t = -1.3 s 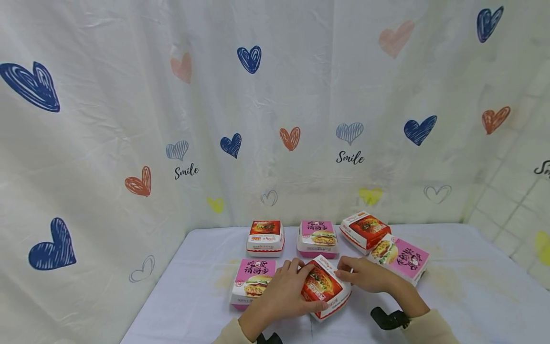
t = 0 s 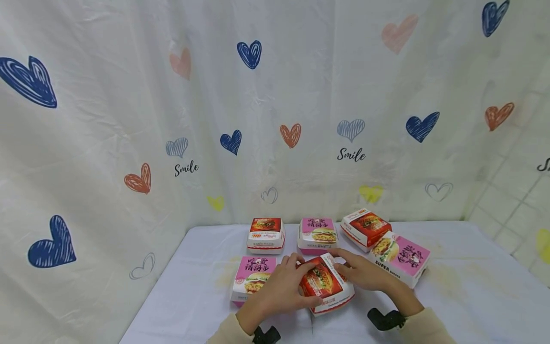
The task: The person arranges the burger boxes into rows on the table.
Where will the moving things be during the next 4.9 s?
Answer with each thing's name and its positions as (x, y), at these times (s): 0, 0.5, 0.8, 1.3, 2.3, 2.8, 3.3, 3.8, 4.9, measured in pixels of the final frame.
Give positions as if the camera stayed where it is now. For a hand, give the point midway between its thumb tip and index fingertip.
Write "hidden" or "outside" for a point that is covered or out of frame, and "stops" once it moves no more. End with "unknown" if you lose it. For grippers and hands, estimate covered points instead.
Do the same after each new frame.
left hand: (329, 284) (324, 283) (323, 282) (318, 282) (313, 279) (319, 281) (322, 280) (324, 280) (328, 283)
right hand: (337, 261) (338, 262) (339, 264) (342, 267) (342, 267) (342, 268) (345, 271) (347, 275) (344, 270)

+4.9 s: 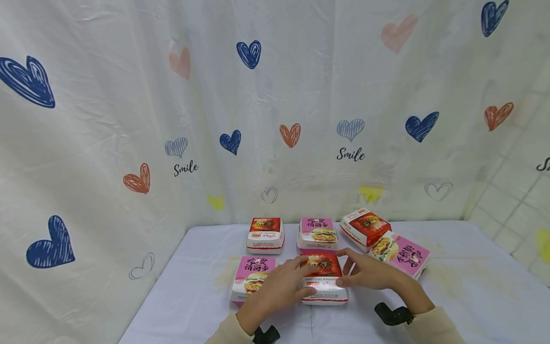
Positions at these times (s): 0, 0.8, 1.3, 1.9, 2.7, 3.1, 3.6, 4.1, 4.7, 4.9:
pink burger box: (399, 257) (399, 257) (399, 257) (399, 257) (399, 257) (399, 259) (400, 264) (398, 269) stops
left hand: (328, 283) (331, 286) (331, 286) (332, 284) (402, 292) (406, 273) (401, 269) (401, 276) stops
right hand: (343, 270) (345, 271) (345, 272) (368, 251) (420, 240) (422, 243) (418, 250) (414, 257) stops

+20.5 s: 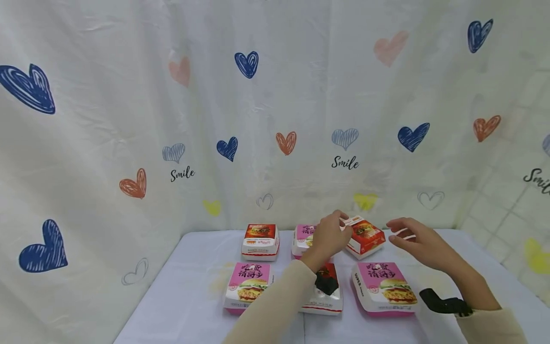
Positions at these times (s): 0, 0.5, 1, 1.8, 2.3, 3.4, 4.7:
left hand: (358, 224) (362, 227) (367, 234) (367, 243) stops
right hand: (393, 233) (378, 225) (379, 230) (380, 234) (382, 235) (380, 235) (385, 237)

